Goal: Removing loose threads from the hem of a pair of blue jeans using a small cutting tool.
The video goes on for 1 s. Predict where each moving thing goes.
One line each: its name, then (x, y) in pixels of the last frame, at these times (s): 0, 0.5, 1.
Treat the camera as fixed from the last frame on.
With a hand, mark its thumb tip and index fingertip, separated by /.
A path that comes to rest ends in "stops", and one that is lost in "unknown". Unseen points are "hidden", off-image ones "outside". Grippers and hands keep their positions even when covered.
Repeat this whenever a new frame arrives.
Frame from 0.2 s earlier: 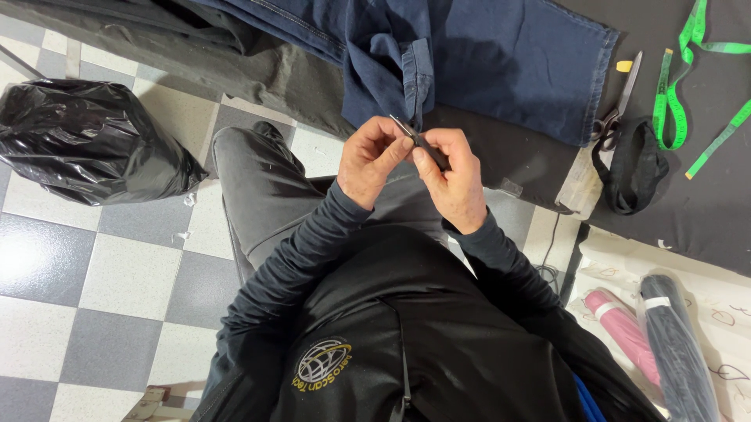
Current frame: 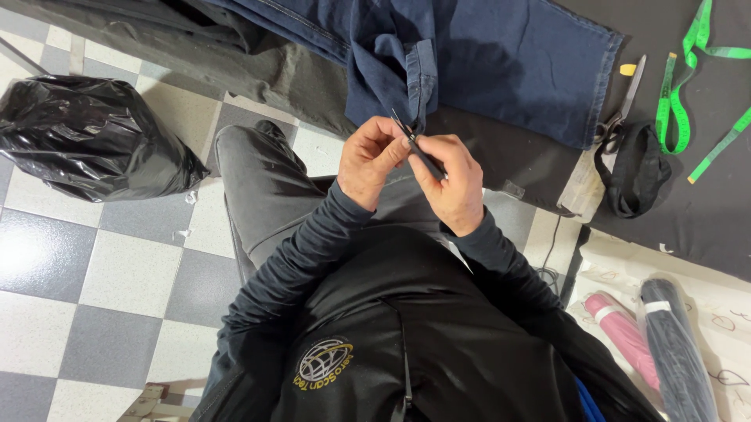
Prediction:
small black thread snips: (417, 148) (387, 138) (367, 142)
left hand: (407, 141)/(404, 136) (382, 148)/(389, 135) (366, 144)/(369, 136)
right hand: (412, 155)/(424, 139) (390, 164)/(394, 135) (385, 202)/(376, 177)

